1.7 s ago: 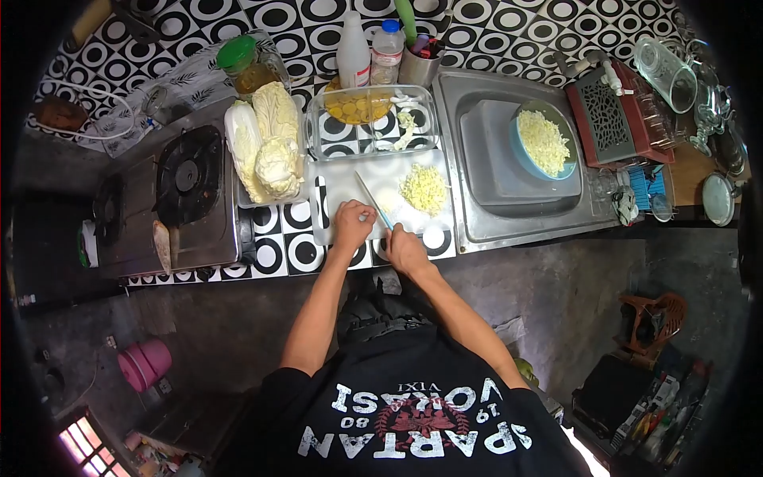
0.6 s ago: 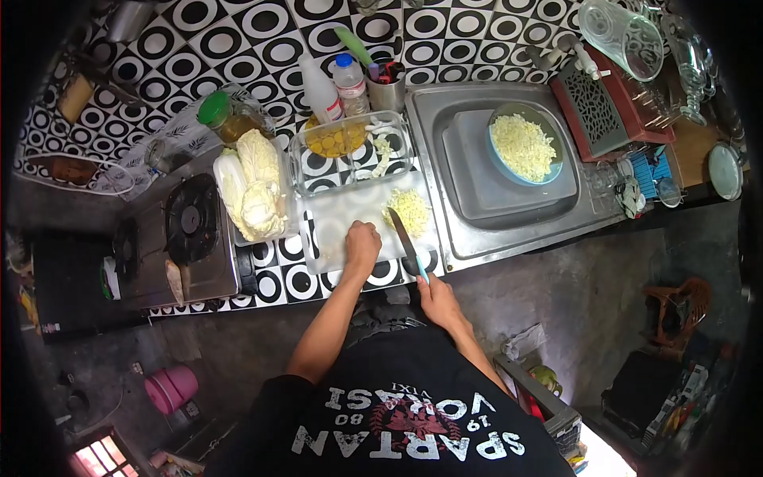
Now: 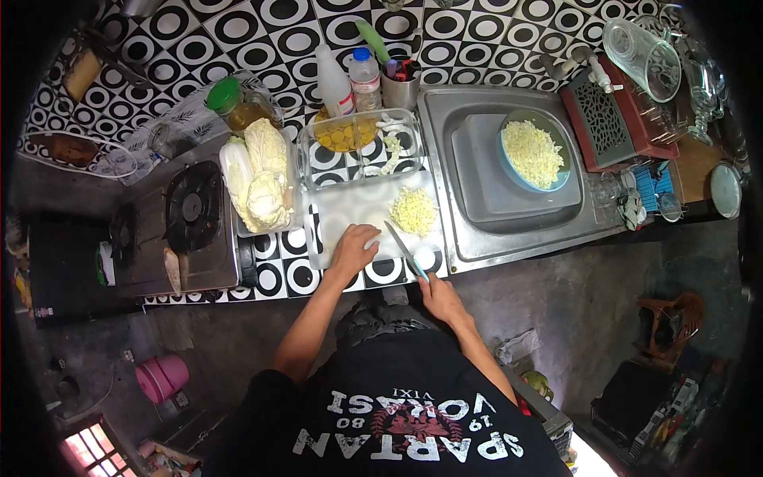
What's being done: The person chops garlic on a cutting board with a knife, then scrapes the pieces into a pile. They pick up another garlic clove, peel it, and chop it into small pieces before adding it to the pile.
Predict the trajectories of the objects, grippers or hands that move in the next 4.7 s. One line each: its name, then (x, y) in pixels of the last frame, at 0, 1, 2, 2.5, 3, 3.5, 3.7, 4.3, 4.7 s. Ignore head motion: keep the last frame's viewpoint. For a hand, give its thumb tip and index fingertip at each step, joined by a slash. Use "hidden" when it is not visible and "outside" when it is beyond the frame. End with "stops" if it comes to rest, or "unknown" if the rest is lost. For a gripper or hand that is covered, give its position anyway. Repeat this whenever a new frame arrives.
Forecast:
knife with light blue handle: (407, 252) (383, 240) (370, 226) (368, 225) (365, 224) (393, 225) (421, 219) (451, 220) (445, 206)
small white garlic piece: (372, 242) (365, 239) hidden hidden (345, 255) (317, 283) (307, 294) hidden hidden
long pale garlic piece: (391, 163) (391, 163) (391, 163) (391, 163) (391, 163) (391, 163) (391, 163) (360, 161) (342, 160)
left hand: (377, 244)/(378, 234) (373, 237)/(374, 235) (369, 237)/(370, 234) (369, 238)/(369, 235) (348, 257)/(345, 244) (306, 316)/(303, 305) (310, 293)/(306, 284) (389, 168)/(385, 160) (342, 164)/(336, 163)
right hand: (422, 278)/(429, 286) (400, 266)/(411, 269) (386, 254)/(397, 256) (384, 253)/(394, 257) (382, 248)/(394, 252) (398, 256)/(408, 262) (420, 254)/(423, 258) (452, 261)/(448, 269) (458, 238)/(456, 253)

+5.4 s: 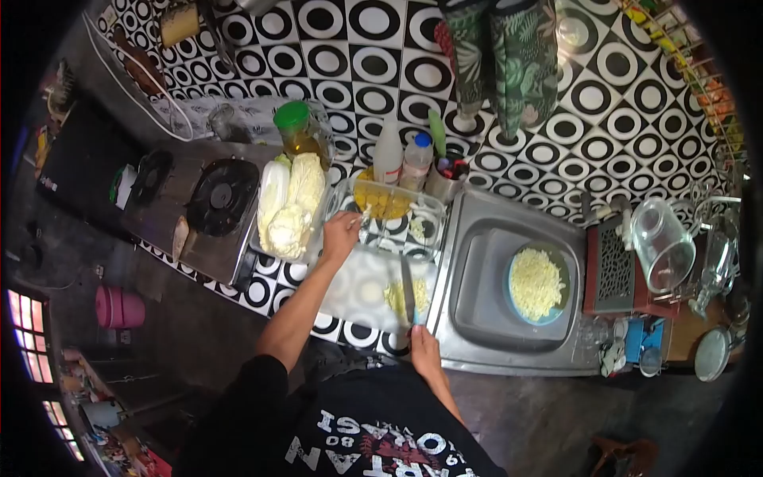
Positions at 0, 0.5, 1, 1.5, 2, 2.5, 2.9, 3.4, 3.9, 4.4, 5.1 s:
knife with light blue handle: (409, 295) (402, 306) (368, 318) (365, 313) (364, 307) (367, 299) (363, 294) (362, 298) (361, 300) (361, 302) (358, 295)
long pale garlic piece: (364, 217) (378, 263) (351, 302) (353, 303) (351, 302) (350, 301) (354, 302) (356, 300) (357, 299) (350, 298) (349, 298)
left hand: (358, 220)/(358, 216) (369, 272)/(370, 265) (354, 305)/(357, 298) (357, 306)/(359, 304) (358, 305)/(358, 301) (359, 304)/(354, 300) (353, 305)/(357, 300) (352, 302)/(357, 301) (350, 303)/(357, 299) stops
right hand: (417, 327)/(410, 336) (400, 341)/(394, 349) (366, 348)/(370, 357) (362, 345)/(370, 352) (361, 339)/(369, 346) (366, 331)/(374, 337) (362, 326)/(369, 332) (359, 332)/(367, 338) (357, 332)/(365, 338) (355, 332)/(363, 338) (354, 327)/(361, 333)

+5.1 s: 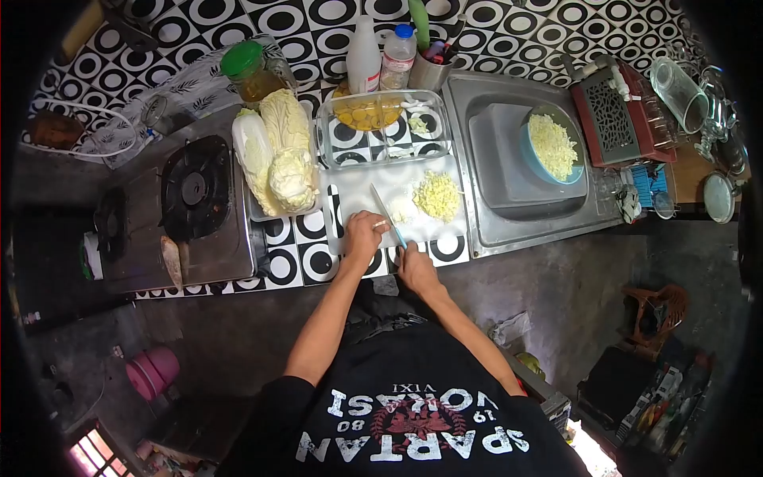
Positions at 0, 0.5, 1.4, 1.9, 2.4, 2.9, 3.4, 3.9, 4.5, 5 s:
knife with light blue handle: (389, 216) (392, 219) (385, 207) (381, 204) (380, 206) (377, 204) (377, 209) (375, 204) (378, 210) (390, 209)
right hand: (401, 251)/(409, 253) (403, 252)/(412, 255) (398, 240)/(407, 242) (394, 238)/(402, 240) (394, 239)/(403, 242) (394, 237)/(403, 241) (392, 240)/(401, 245) (390, 237)/(399, 240) (390, 241)/(400, 245) (401, 244)/(407, 246)

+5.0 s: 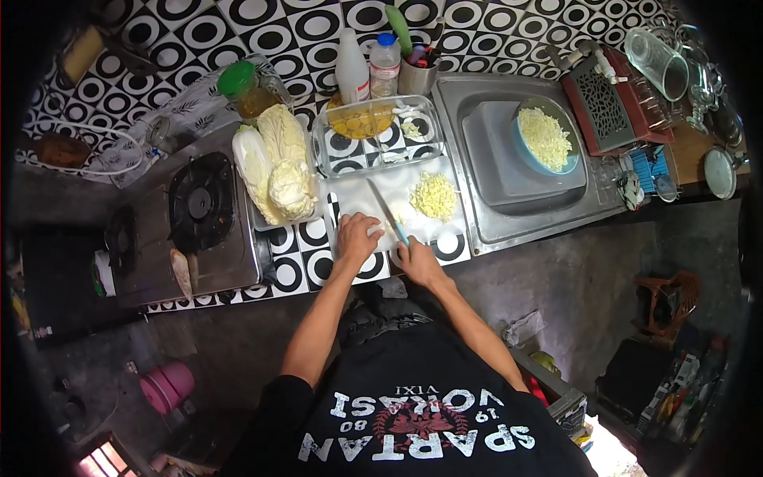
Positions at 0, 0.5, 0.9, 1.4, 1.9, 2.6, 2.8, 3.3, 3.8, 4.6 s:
knife with light blue handle: (387, 212) (423, 234) (412, 232) (411, 231) (410, 235) (408, 234) (405, 234) (398, 219) (397, 224) (392, 218)
long pale garlic piece: (376, 230) (397, 220) (397, 228) (396, 230) (394, 223) stops
left hand: (380, 231)/(377, 224) (387, 228)/(400, 218) (398, 235)/(398, 220) (400, 245)/(395, 213) (396, 238)/(391, 215) (395, 231)/(393, 222) (394, 227)/(394, 226) (395, 231)/(395, 224) (391, 229)/(391, 227) (389, 233)/(391, 228)
right hand: (400, 245)/(407, 248) (433, 264)/(436, 271) (422, 265)/(427, 271) (420, 263)/(426, 269) (421, 266)/(428, 272) (420, 264)/(427, 272) (416, 265)/(425, 271) (412, 248)/(421, 254) (406, 255)/(415, 259) (405, 250)/(413, 255)

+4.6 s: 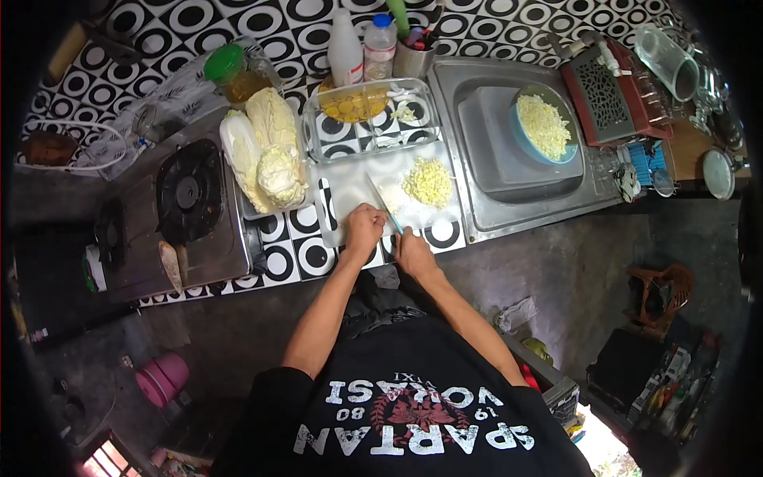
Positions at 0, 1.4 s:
left hand: (382, 219)/(384, 215) (349, 260)/(345, 251)

